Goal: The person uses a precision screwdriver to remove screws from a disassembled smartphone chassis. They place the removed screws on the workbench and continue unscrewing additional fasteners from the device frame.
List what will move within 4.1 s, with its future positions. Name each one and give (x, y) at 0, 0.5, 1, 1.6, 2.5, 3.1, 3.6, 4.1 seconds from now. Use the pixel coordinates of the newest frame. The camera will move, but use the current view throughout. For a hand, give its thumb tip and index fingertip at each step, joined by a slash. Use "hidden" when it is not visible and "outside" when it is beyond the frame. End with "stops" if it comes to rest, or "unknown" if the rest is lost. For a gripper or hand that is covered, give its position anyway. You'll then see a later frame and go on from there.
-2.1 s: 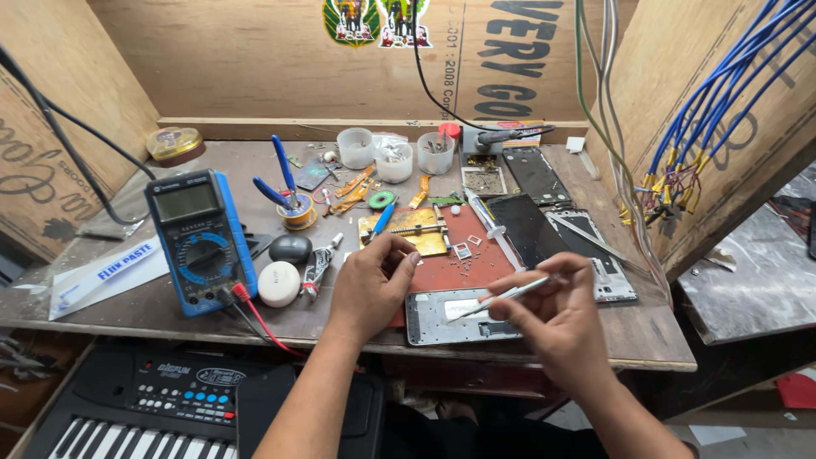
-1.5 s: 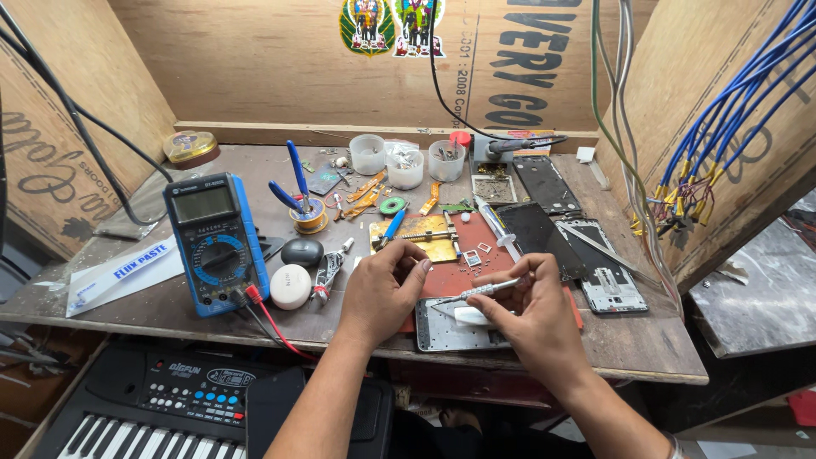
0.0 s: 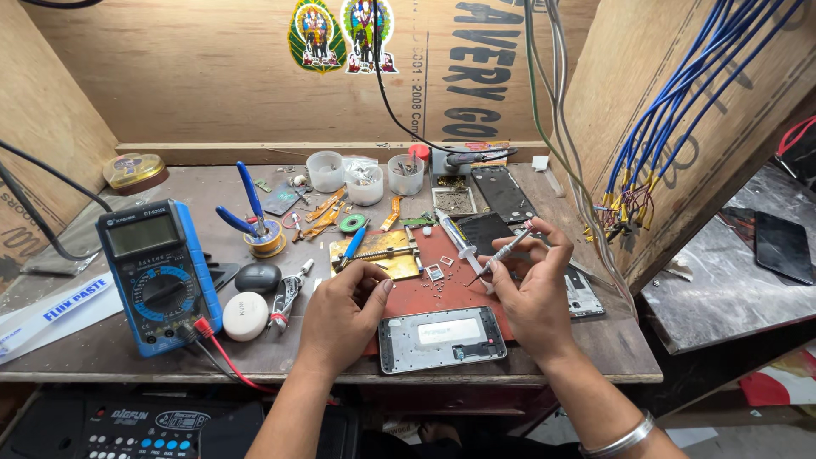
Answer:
silver precision screwdriver with pink cap: (501, 254) (501, 253) (516, 253) (525, 265) (503, 294) (455, 371) (460, 380) (463, 374)
left hand: (388, 284)/(383, 283) (389, 283)/(383, 283) (387, 281)/(382, 281) (396, 301)/(387, 290) (411, 315)/(394, 292) (405, 304)/(398, 289) stops
right hand: (495, 265)/(530, 224) (494, 264)/(528, 224) (507, 270)/(547, 226) (516, 277)/(552, 233) (502, 310)/(534, 256) (453, 386)/(475, 377) (458, 393)/(473, 381) (458, 385)/(464, 361)

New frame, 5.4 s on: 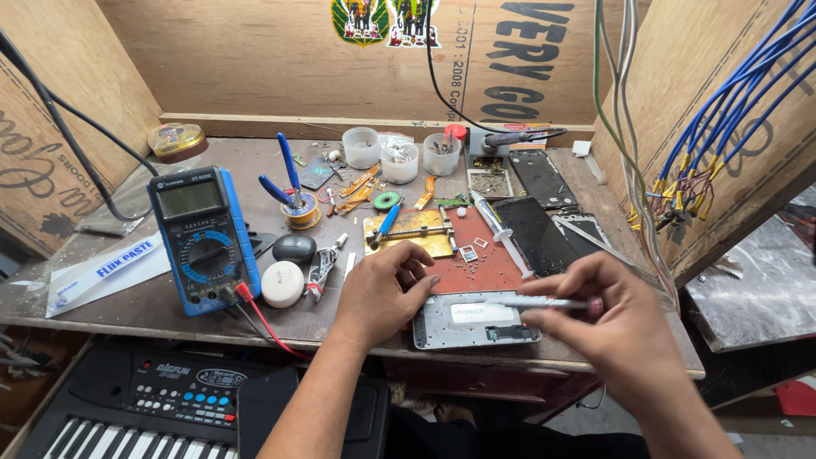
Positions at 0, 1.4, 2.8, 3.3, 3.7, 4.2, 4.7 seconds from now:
silver precision screwdriver with pink cap: (542, 303) (553, 254) (574, 270) (573, 272) (572, 273) (546, 274) (537, 273)
right hand: (532, 315)/(556, 292) (557, 254)/(580, 223) (581, 275)/(616, 237) (579, 276)/(613, 237) (576, 276)/(606, 238) (537, 287)/(578, 233) (526, 285)/(526, 262)

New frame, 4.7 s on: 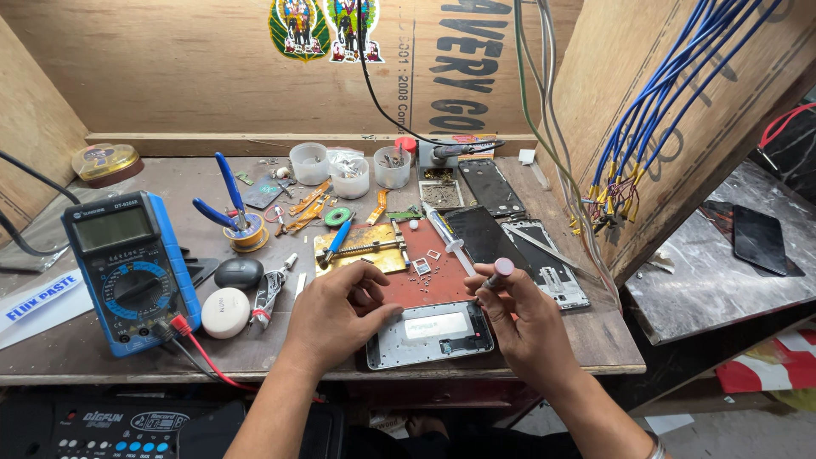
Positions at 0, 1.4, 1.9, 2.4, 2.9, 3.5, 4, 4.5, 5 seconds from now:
silver precision screwdriver with pink cap: (492, 280) (512, 267) (511, 268) (491, 265) stops
right hand: (482, 293)/(481, 270) (506, 278)/(545, 225) (504, 278)/(544, 225) (480, 280)/(505, 231) (495, 247)/(512, 235) (486, 261)/(501, 228) (471, 285)/(496, 228) (471, 283)/(490, 220) (478, 284)/(491, 230)

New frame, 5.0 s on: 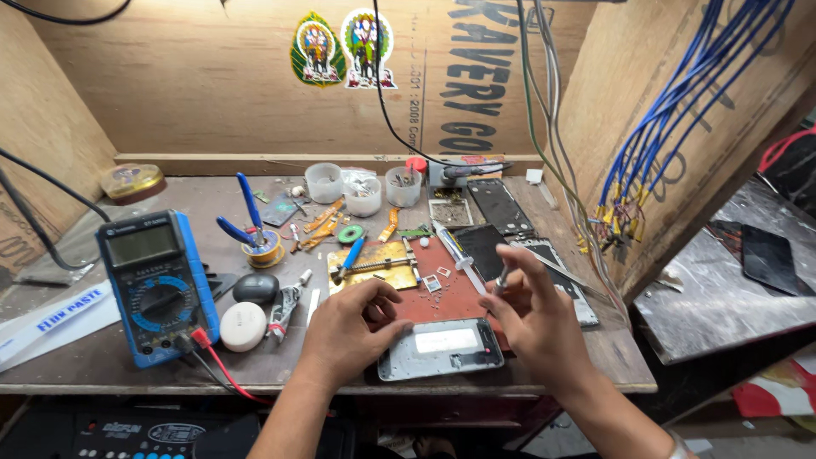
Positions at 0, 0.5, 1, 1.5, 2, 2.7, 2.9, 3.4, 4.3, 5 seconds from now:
silver precision screwdriver with pink cap: (500, 280) (502, 266) (461, 269) (462, 268) (440, 284) (472, 278) (480, 293) (469, 301) (460, 338) (485, 295)
right hand: (487, 302)/(499, 249) (488, 284)/(523, 226) (454, 284)/(469, 227) (456, 281)/(476, 224) (443, 309)/(413, 259) (458, 296)/(471, 264) (467, 310)/(484, 279) (465, 314)/(477, 297) (452, 352)/(466, 334) (496, 309)/(483, 260)

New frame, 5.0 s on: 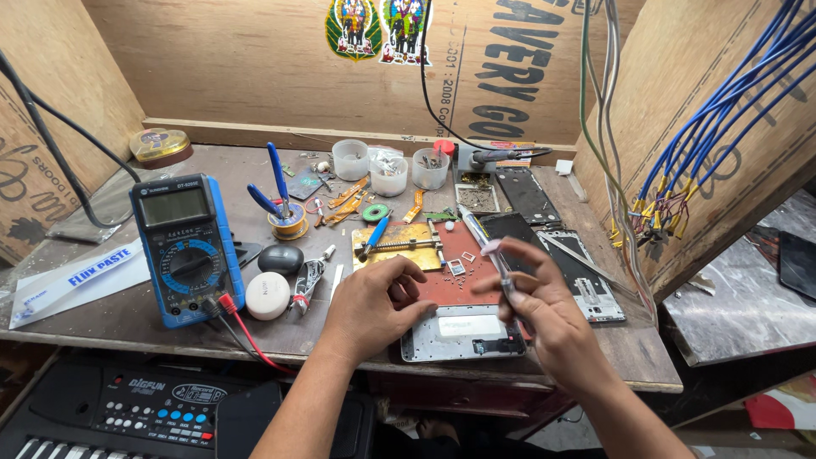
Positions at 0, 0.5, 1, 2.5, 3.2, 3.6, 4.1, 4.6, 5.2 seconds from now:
silver precision screwdriver with pink cap: (506, 283) (489, 291) (486, 294) (471, 309) (475, 315) (478, 304) (468, 306) (482, 304) (509, 272)
right hand: (516, 298)/(506, 248) (478, 308)/(512, 239) (477, 309)/(509, 243) (459, 330)/(473, 270) (471, 337)/(481, 282) (454, 324)/(485, 267) (449, 324)/(473, 273) (470, 324)/(509, 268) (497, 286)/(538, 228)

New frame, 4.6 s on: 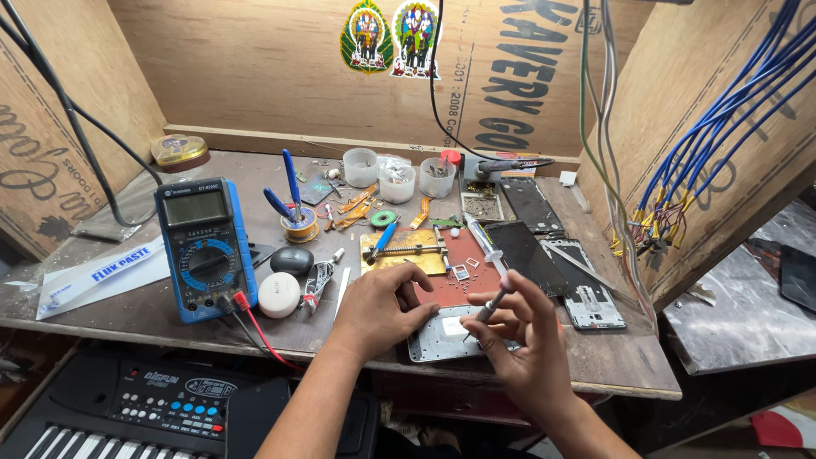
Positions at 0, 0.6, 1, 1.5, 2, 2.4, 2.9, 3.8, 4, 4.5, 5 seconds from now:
silver precision screwdriver with pink cap: (486, 310) (512, 280) (504, 280) stops
left hand: (433, 311)/(422, 293) (433, 313)/(423, 295) (434, 312)/(423, 296) (433, 312)/(423, 297) (434, 312)/(422, 296) (435, 312)/(423, 297) (433, 311)/(423, 296) (433, 312)/(423, 297) (434, 312)/(422, 298) (435, 312)/(423, 298) (445, 322)/(425, 309)
right hand: (473, 330)/(513, 275) (501, 293)/(541, 237) (492, 294)/(531, 239) (496, 290)/(535, 236) (497, 288)/(534, 235) (498, 286)/(536, 234) (496, 288)/(534, 235) (497, 287)/(537, 236) (497, 287)/(534, 235) (498, 287)/(536, 234) (492, 293)/(526, 238)

